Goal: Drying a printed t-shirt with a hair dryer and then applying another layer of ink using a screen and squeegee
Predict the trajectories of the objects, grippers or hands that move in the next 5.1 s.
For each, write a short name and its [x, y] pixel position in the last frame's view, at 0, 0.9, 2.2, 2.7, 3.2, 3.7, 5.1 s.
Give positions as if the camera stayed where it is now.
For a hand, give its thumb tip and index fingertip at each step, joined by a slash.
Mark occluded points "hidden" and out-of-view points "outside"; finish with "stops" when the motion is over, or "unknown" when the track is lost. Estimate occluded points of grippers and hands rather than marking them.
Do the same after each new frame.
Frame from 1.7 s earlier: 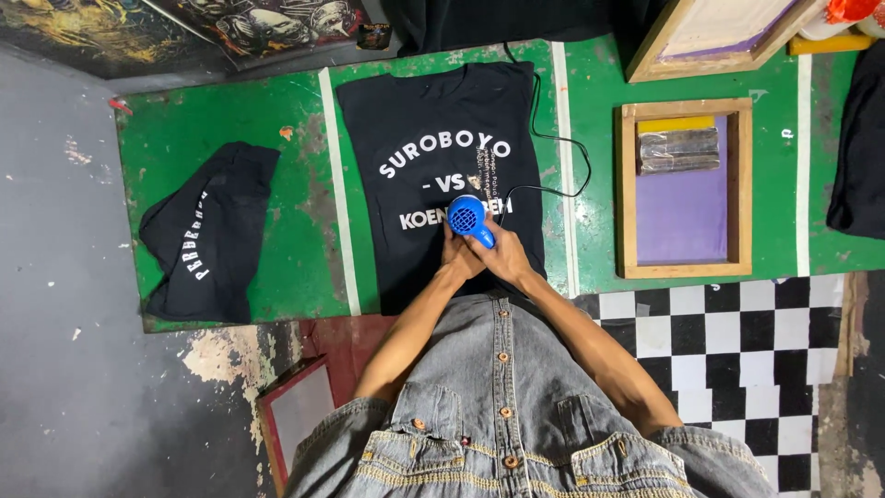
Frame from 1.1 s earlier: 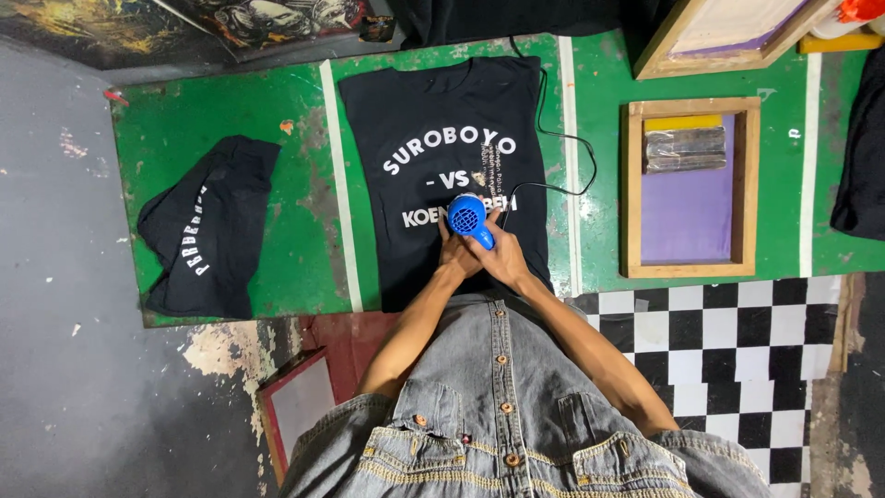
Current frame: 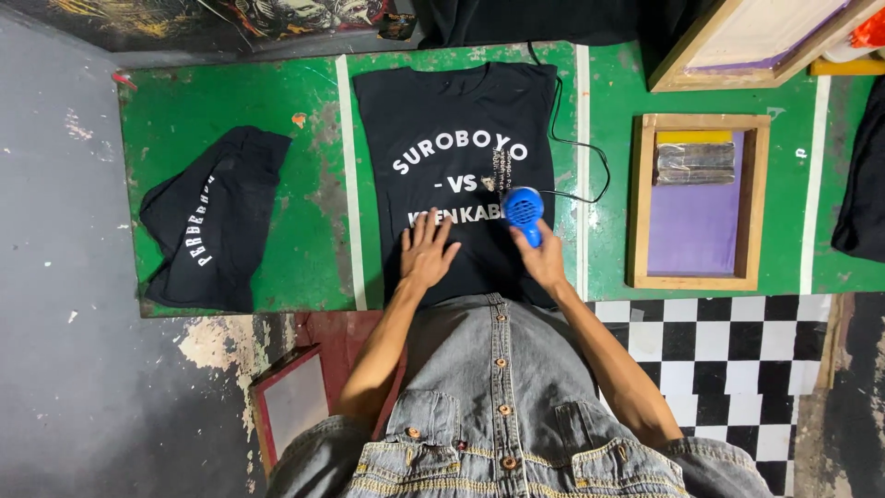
blue and white hair dryer: [523, 209] [435, 206] [456, 198] [514, 162] [420, 174] [461, 167] [538, 175]
left hand: [459, 245]/[449, 219] [519, 224]/[504, 189] [485, 222]/[484, 196] [443, 198]/[418, 177] [486, 183]/[472, 154] [433, 191]/[409, 167] [430, 195]/[407, 171]
right hand: [508, 229]/[517, 232] [467, 219]/[475, 212] [458, 212]/[465, 212] [499, 185]/[505, 192] [437, 190]/[445, 188] [455, 189]/[464, 190] [521, 194]/[527, 202]

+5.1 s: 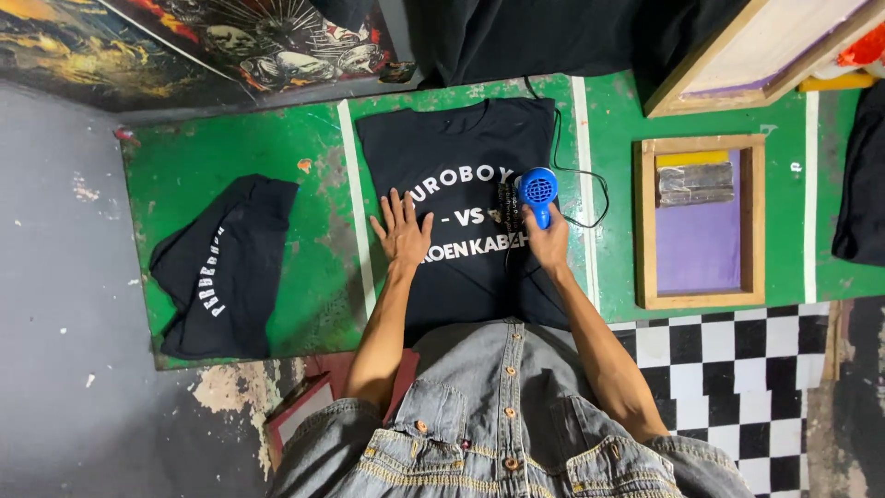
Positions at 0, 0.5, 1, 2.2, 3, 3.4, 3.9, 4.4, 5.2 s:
blue and white hair dryer: [538, 190] [484, 192] [499, 190] [478, 205] [487, 189] [489, 184] [501, 184] [521, 184] [484, 184]
left hand: [432, 215]/[407, 194] [506, 214]/[497, 183] [500, 213]/[495, 185] [481, 199]/[503, 177] [457, 202]/[436, 179] [529, 207]/[525, 180] [490, 201]/[481, 176] [440, 209]/[419, 187] [499, 209]/[492, 182]
right hand: [523, 209]/[529, 217] [480, 214]/[489, 215] [491, 214]/[500, 216] [483, 226]/[493, 227] [482, 216]/[495, 222] [485, 208]/[497, 215] [492, 208]/[500, 211] [508, 208]/[517, 213] [481, 206]/[491, 208]

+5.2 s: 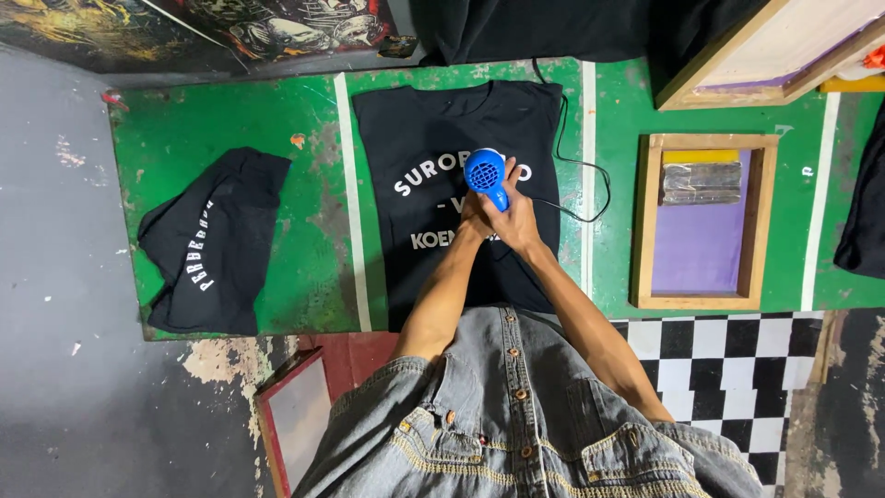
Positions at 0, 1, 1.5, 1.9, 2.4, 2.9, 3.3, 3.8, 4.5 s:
blue and white hair dryer: [485, 173] [439, 199] [505, 185] [541, 184] [459, 193] [484, 196] [511, 197] [472, 216] [507, 221]
left hand: [499, 198]/[493, 170] [510, 202]/[499, 169] [453, 205]/[433, 175] [437, 212]/[414, 183] [520, 207]/[511, 171] [472, 205]/[462, 172] [463, 214]/[444, 185] [484, 242]/[476, 214] [495, 260]/[486, 228]
right hand: [480, 195]/[491, 198] [445, 215]/[455, 213] [494, 212]/[502, 213] [525, 207]/[532, 217] [472, 211]/[480, 213] [477, 221]/[486, 220] [501, 222]/[511, 226] [472, 242]/[480, 236] [503, 245]/[514, 244]

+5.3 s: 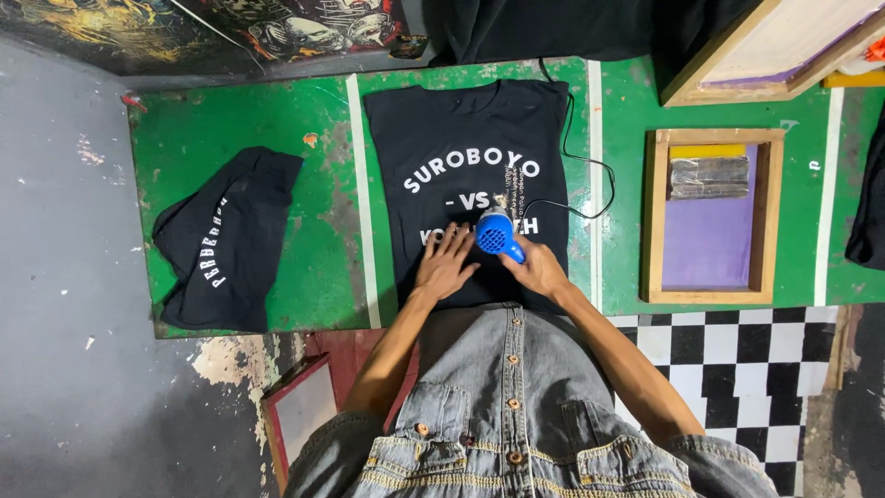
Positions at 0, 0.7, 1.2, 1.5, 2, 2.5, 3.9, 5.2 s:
blue and white hair dryer: [495, 234] [536, 217] [464, 228] [558, 225] [504, 226] [432, 235] [437, 217] [429, 211]
left hand: [480, 267]/[471, 238] [484, 254]/[469, 223] [520, 251]/[516, 213] [466, 256]/[453, 225] [488, 259]/[473, 228] [531, 251]/[519, 213] [518, 238]/[505, 200] [520, 207]/[511, 174]
right hand: [495, 257]/[508, 253] [518, 236]/[529, 243] [473, 246]/[485, 251] [538, 242]/[547, 253] [494, 246]/[504, 249] [464, 246]/[472, 242] [462, 225]/[472, 221] [435, 232]/[443, 223]

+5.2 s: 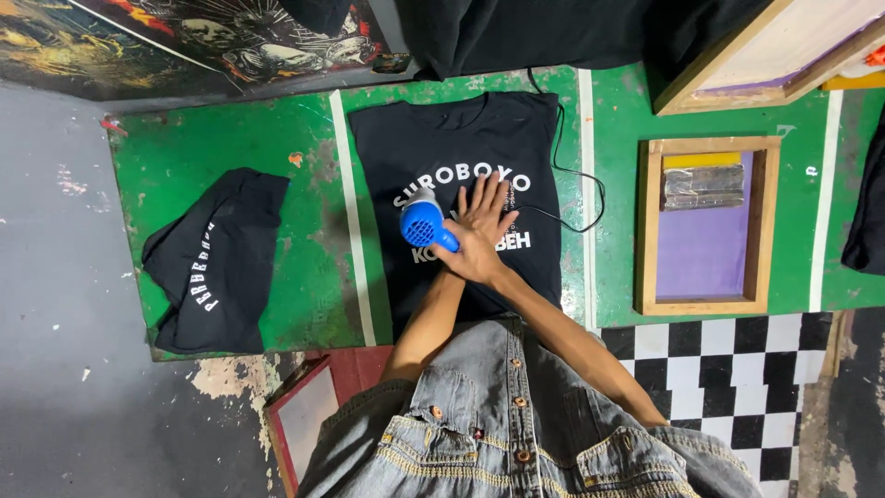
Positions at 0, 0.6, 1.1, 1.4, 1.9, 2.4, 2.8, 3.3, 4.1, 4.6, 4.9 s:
blue and white hair dryer: [423, 224] [551, 186] [438, 200] [442, 195] [574, 200] [532, 230] [521, 244] [476, 248] [529, 261] [556, 199] [590, 141]
left hand: [517, 215]/[507, 181] [442, 211]/[420, 184] [459, 201]/[484, 168] [448, 196]/[488, 169] [443, 218]/[425, 192] [521, 259]/[519, 243] [524, 264]/[522, 258] [488, 262]/[481, 258] [549, 272]/[538, 270] [582, 210]/[560, 214] [624, 142]/[586, 156]
right hand: [430, 246]/[438, 236] [533, 204]/[541, 216] [465, 208]/[477, 213] [472, 208]/[482, 212] [554, 218]/[560, 226] [530, 261]/[529, 259] [514, 288]/[515, 263] [525, 291]/[536, 275] [570, 241]/[571, 233] [621, 191]/[617, 178] [637, 139]/[649, 116]

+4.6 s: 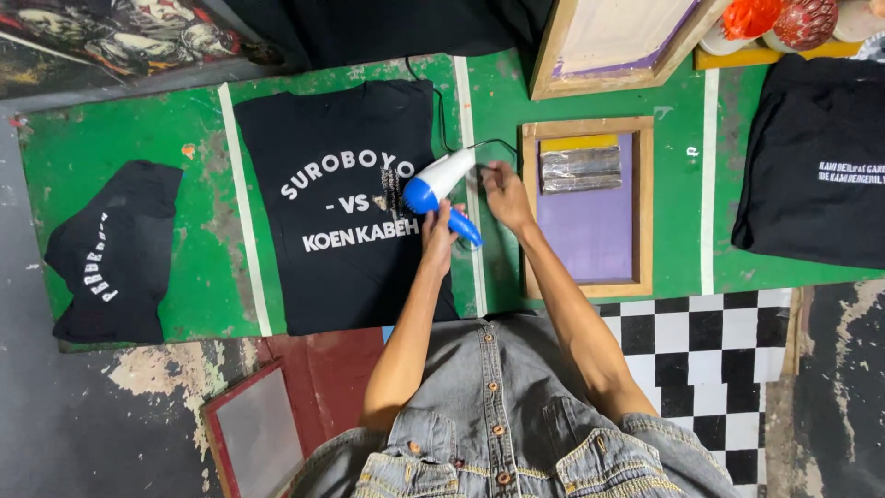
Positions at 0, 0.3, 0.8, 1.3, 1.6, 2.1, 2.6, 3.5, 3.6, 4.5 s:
blue and white hair dryer: [433, 190] [460, 131] [479, 97] [487, 88] [486, 89] [481, 82] stops
left hand: [446, 198]/[441, 205] [476, 128]/[460, 147] [491, 100]/[476, 119] [499, 102]/[489, 121] [496, 119]/[481, 117] [488, 246]/[487, 262] [488, 308]/[495, 307] [547, 275]/[552, 270] [552, 262]/[556, 256] [530, 244]/[515, 236]
right hand: [486, 177]/[487, 166] [498, 126]/[511, 103] [500, 109]/[525, 86] [504, 122]/[516, 108] [505, 141]/[513, 122] [537, 265]/[534, 281] [552, 324]/[544, 336] [604, 282]/[597, 293] [612, 262]/[612, 275] [628, 253]/[640, 239]

